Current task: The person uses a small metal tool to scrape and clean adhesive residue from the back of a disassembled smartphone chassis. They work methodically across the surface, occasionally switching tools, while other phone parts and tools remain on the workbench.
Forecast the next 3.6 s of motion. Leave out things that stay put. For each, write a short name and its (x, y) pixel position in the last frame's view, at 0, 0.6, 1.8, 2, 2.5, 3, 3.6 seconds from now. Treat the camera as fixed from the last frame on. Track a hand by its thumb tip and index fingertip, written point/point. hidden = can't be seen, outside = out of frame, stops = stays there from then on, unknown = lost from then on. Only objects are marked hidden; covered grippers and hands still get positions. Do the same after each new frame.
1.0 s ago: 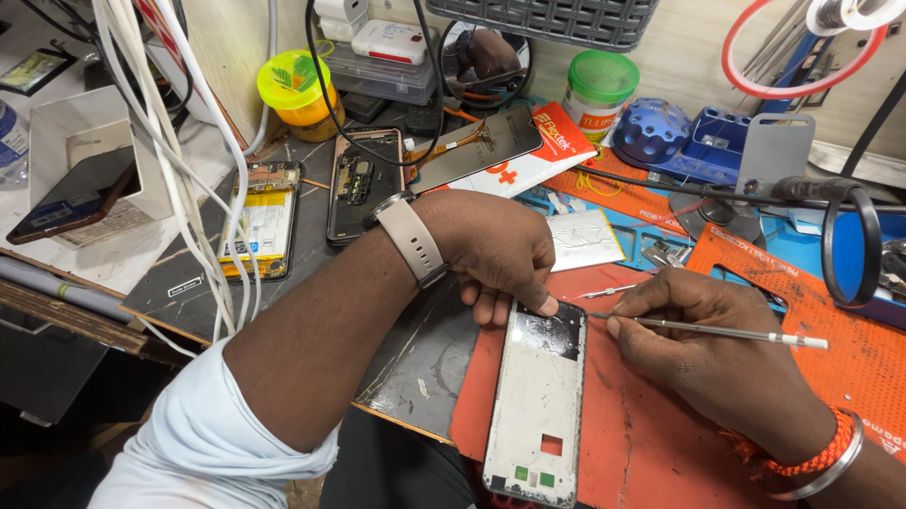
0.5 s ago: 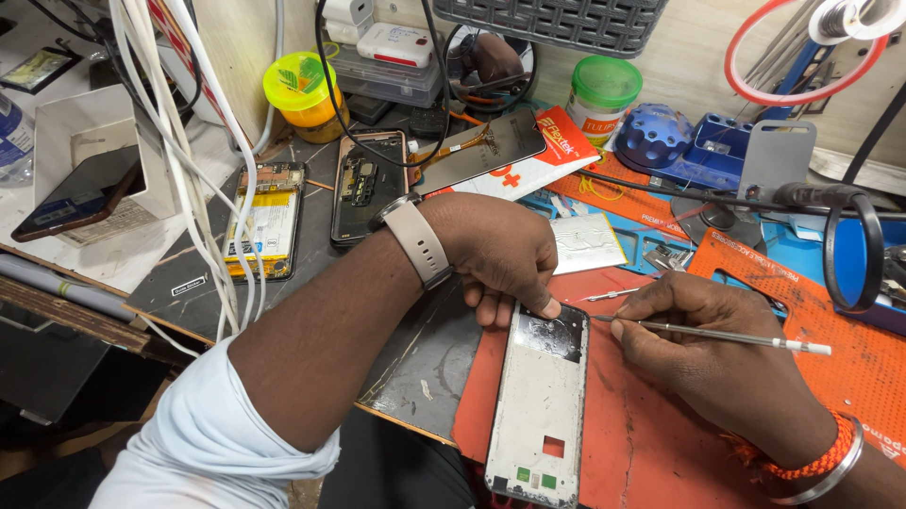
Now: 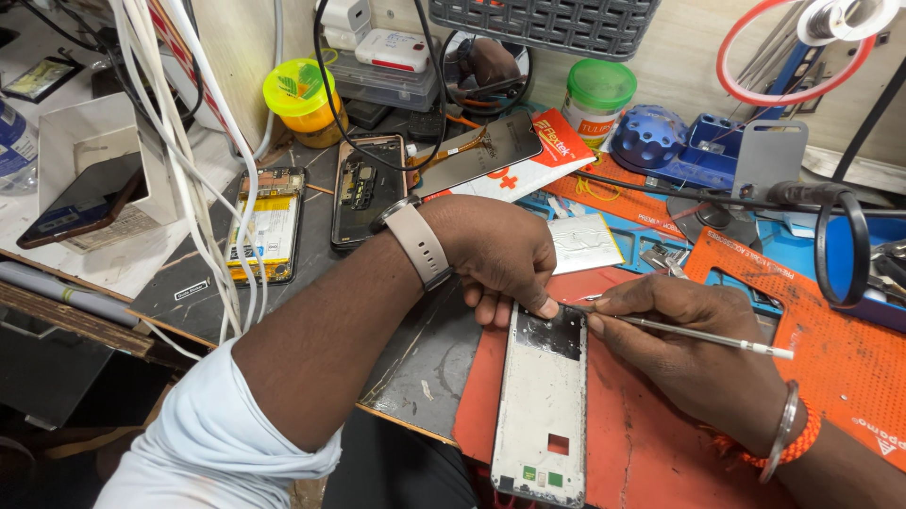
thin metal scraping tool: (685, 332) (688, 330) (709, 334) (700, 328) (723, 322) (701, 332) (696, 337)
right hand: (602, 326)/(605, 313) (598, 324)/(613, 319) (614, 335)/(628, 338) (615, 328)/(624, 328) (628, 317)/(631, 315) (610, 331)/(621, 332) (603, 334)/(618, 336)

